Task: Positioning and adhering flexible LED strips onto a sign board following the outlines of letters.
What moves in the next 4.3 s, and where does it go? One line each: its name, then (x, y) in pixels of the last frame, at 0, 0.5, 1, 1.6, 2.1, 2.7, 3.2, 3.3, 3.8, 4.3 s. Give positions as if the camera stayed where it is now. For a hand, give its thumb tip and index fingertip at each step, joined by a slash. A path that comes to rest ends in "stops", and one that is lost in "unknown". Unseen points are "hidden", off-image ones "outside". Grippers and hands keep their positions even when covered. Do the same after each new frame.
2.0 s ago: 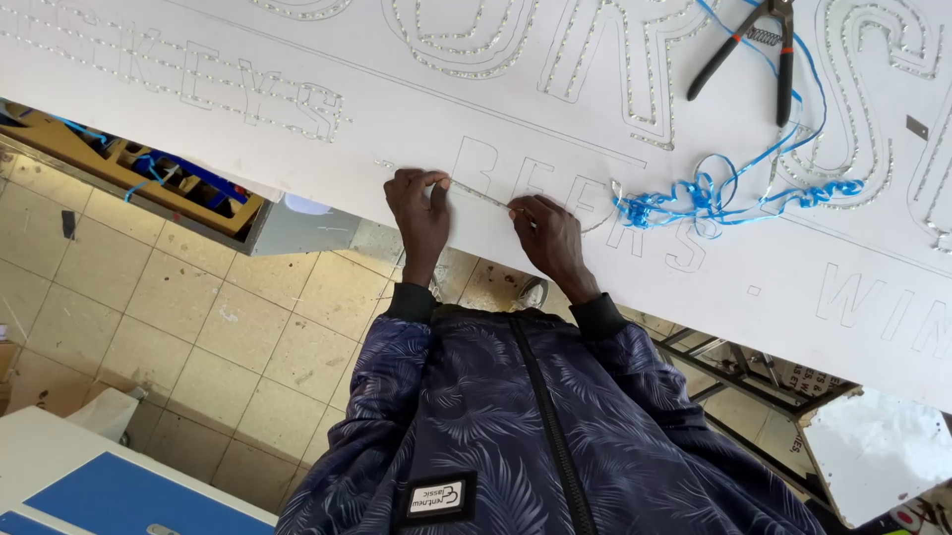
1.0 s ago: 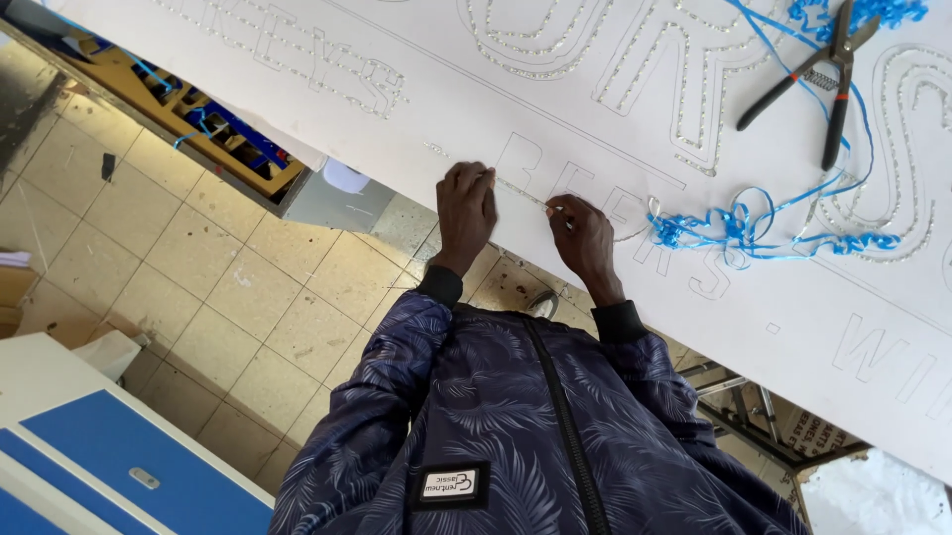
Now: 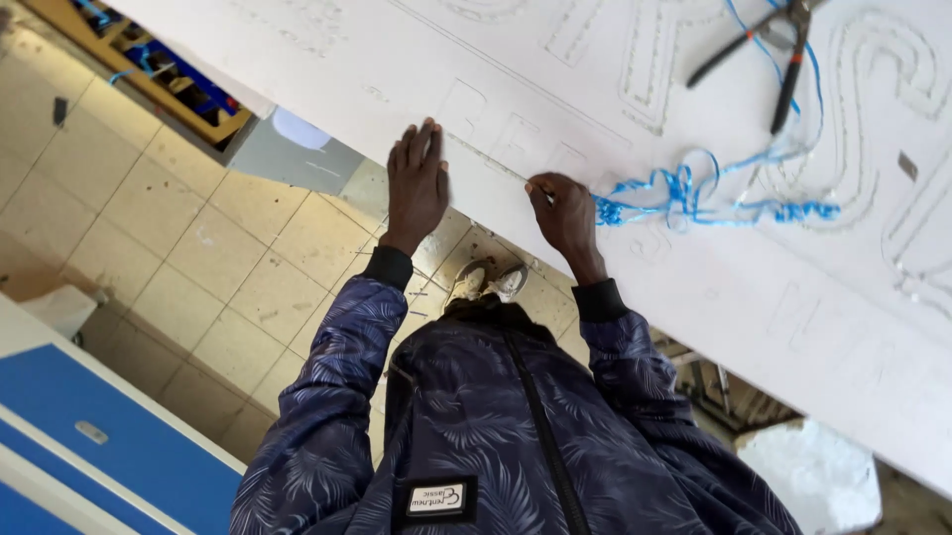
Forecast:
thin white LED strip: (498, 165) (534, 182) (542, 186) (564, 199) (584, 211) (596, 218) (625, 235) (634, 241) (669, 262) (705, 281)
tangled blue backing tape: (680, 198) (687, 208) (693, 220) (698, 218) (703, 223) (716, 230) (747, 246) (750, 251) (823, 291) (942, 347)
left hand: (445, 162)/(441, 126) (461, 163)/(443, 126) (464, 158)/(455, 126) (553, 229)/(543, 186) (568, 241)/(570, 199) (576, 247)/(580, 205) (603, 262)/(604, 220) (615, 269)/(615, 228) (655, 283)/(648, 248) (665, 291)/(659, 253)
right hand: (532, 183)/(528, 182) (585, 204)/(585, 224) (580, 206)/(590, 230) (589, 205)/(601, 231) (604, 221)/(618, 244) (616, 230)/(629, 251) (648, 249)/(662, 269) (658, 256)/(671, 276) (715, 296)/(730, 301) (917, 308)/(927, 302)

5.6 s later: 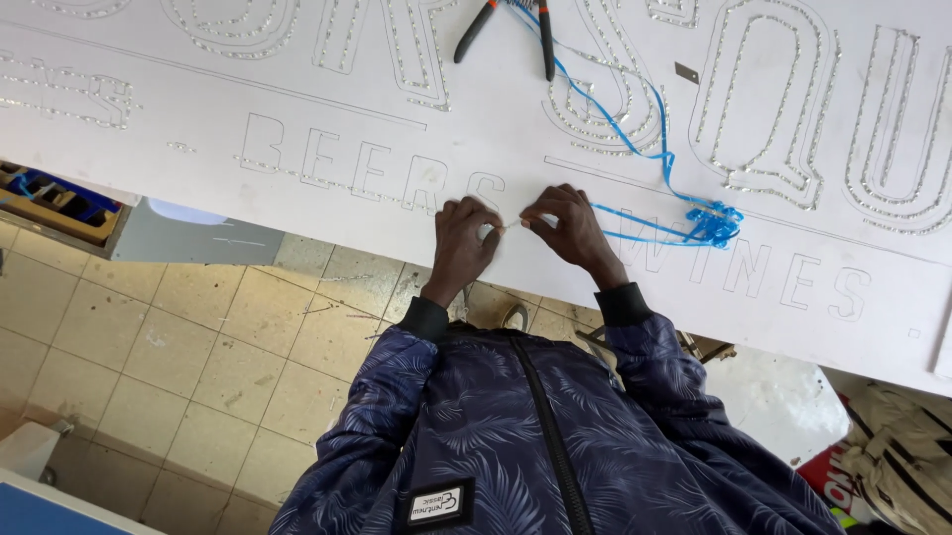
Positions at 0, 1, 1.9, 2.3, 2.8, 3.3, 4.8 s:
thin white LED strip: (512, 224) (511, 224) (499, 207) (500, 202) (498, 202) (499, 200) (531, 167)
tangled blue backing tape: (711, 223) (711, 223) (711, 223) (711, 223) (711, 223) (711, 223) (675, 225)
left hand: (500, 230)/(500, 228) (496, 228)/(499, 228) (492, 229)/(497, 229) (496, 214)/(492, 209) (494, 216)/(491, 214) (493, 216)/(491, 214) (537, 176)/(533, 170)
right hand: (525, 221)/(521, 217) (524, 224)/(523, 222) (505, 195)/(500, 185) (504, 195)/(502, 186) (504, 191)/(505, 186) (506, 193)/(505, 189) (534, 191)/(536, 165)

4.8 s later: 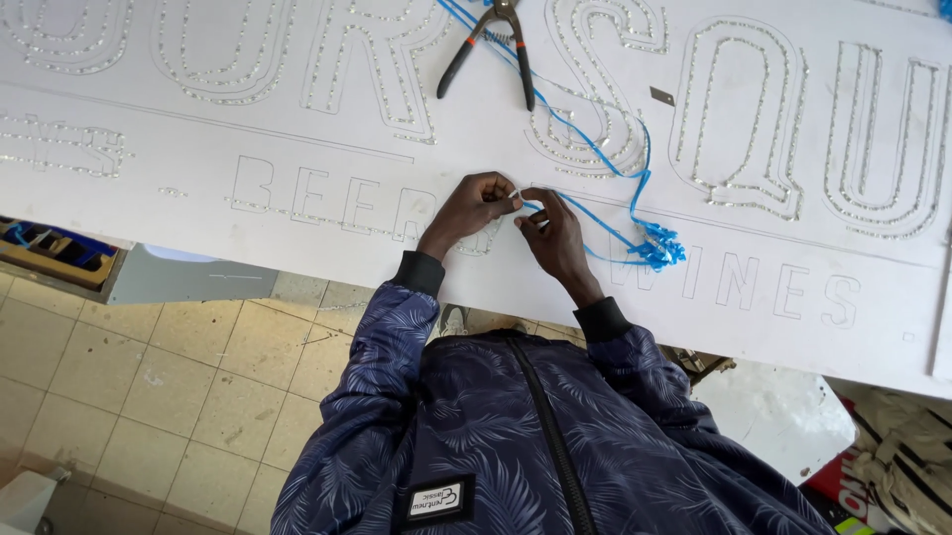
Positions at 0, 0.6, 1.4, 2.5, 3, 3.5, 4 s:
thin white LED strip: (516, 195) (517, 183) (507, 178) (477, 183) (478, 193) (477, 200) (480, 202)
tangled blue backing tape: (659, 247) (615, 215) (607, 208) stops
left hand: (523, 204)/(518, 198) (520, 201)/(513, 191) (507, 192)/(503, 187) (475, 192)/(475, 163) (472, 201)/(473, 174) (478, 206)/(474, 181) (482, 210)/(478, 180)
right hand: (521, 218)/(521, 193) (742, 113)/(769, 77) (506, 246)/(493, 236) (489, 211)/(489, 212) (494, 215)/(490, 214) (494, 216)/(493, 211) (501, 231)/(489, 222)

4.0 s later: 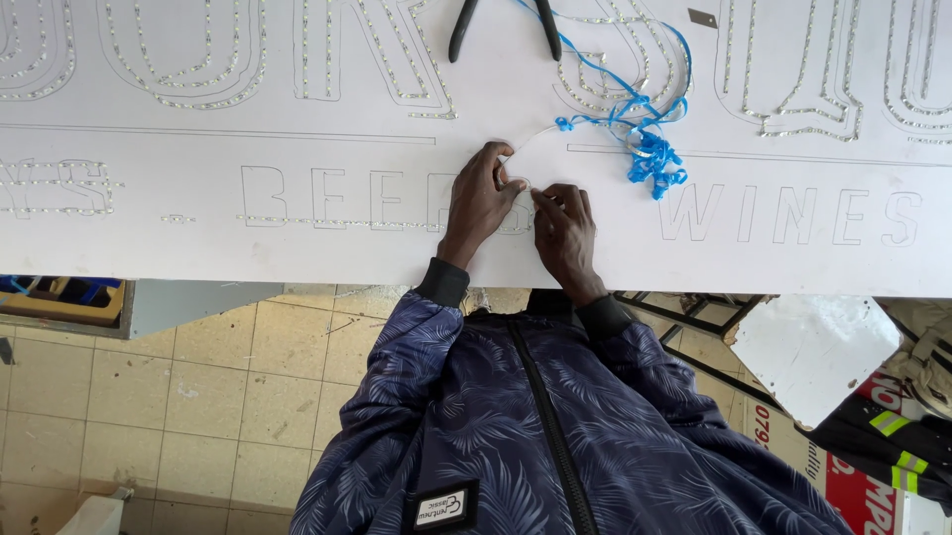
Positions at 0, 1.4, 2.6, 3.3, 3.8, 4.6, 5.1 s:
thin white LED strip: (518, 175) (519, 174) (492, 181) (466, 177) (439, 177) (437, 187) (409, 183)
tangled blue backing tape: (654, 159) (643, 163) (280, 95) (274, 110) (280, 110) (286, 117) (290, 118)
left hand: (521, 184)/(512, 152) (517, 166)/(506, 116) (463, 182)/(455, 159) (440, 175)/(438, 174) (387, 179)/(385, 185) (390, 184)/(383, 190) (391, 185)/(382, 189)
right hand: (545, 204)/(532, 197) (528, 216)/(525, 188) (534, 192)/(529, 186) (512, 221)/(518, 183) (514, 222)/(518, 189) (491, 231)/(486, 191) (424, 224)/(418, 185)

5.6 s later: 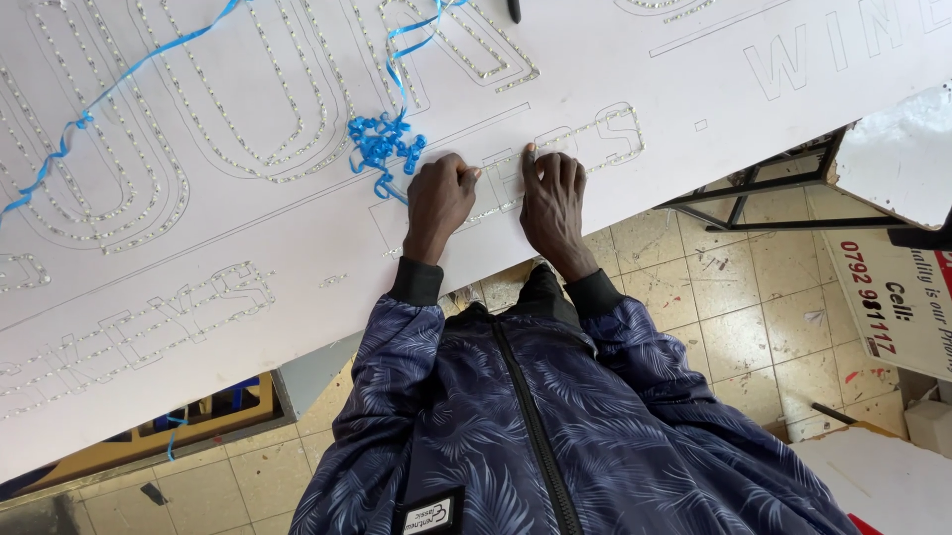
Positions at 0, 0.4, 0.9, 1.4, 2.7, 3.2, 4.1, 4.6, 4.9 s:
thin white LED strip: (501, 160) (463, 175) (434, 185) (412, 193) (387, 203) (372, 210) (357, 220) (363, 225) (368, 228)
tangled blue backing tape: (382, 143) (388, 156) (329, 172) (312, 172) (313, 180) (313, 180) (316, 207) (330, 221) (333, 221)
left hand: (475, 170)/(469, 182) (432, 185)/(430, 196) (335, 188)/(340, 191) (180, 217)/(131, 192) (355, 220)/(354, 222) (352, 225)/(343, 224) (344, 235)/(345, 234) (361, 245)/(362, 233) (369, 243)/(368, 230)
right hand: (534, 186)/(526, 149) (505, 195)/(498, 157) (482, 205)/(471, 170) (483, 210)/(467, 172) (448, 217)/(418, 189) (434, 224)/(390, 208) (411, 223)/(377, 216) (367, 215)/(363, 215) (368, 212)/(363, 217)

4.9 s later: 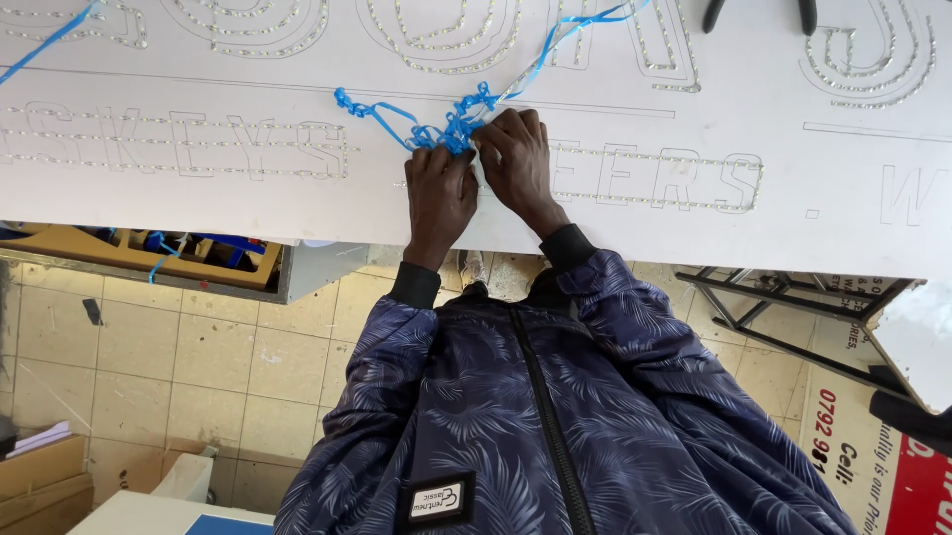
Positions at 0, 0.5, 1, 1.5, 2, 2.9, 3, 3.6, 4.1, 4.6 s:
thin white LED strip: (474, 153) (475, 157) (474, 153) (474, 149) (485, 159) (503, 171) (502, 181) (503, 174) (483, 169) (496, 166)
tangled blue backing tape: (455, 128) (456, 132) (456, 131) (453, 132) (474, 167) (618, 232) (628, 241) (731, 162) (701, 128) (691, 123)
left hand: (468, 168)/(473, 155) (471, 175)/(476, 153) (481, 187)/(474, 158) (456, 151)/(428, 108) (464, 193)/(468, 180) (478, 173)/(489, 162) (481, 175)/(492, 172) (483, 177)/(495, 178) (482, 169)/(482, 168) (472, 167)/(476, 167)
right hand: (482, 138)/(476, 141) (474, 142)/(476, 142) (478, 140)/(479, 137) (483, 142)/(467, 126) (511, 188)/(511, 153) (647, 274)/(642, 272) (665, 281)/(658, 278) (853, 216)/(894, 198) (493, 176)/(485, 162) (622, 156)/(616, 138)

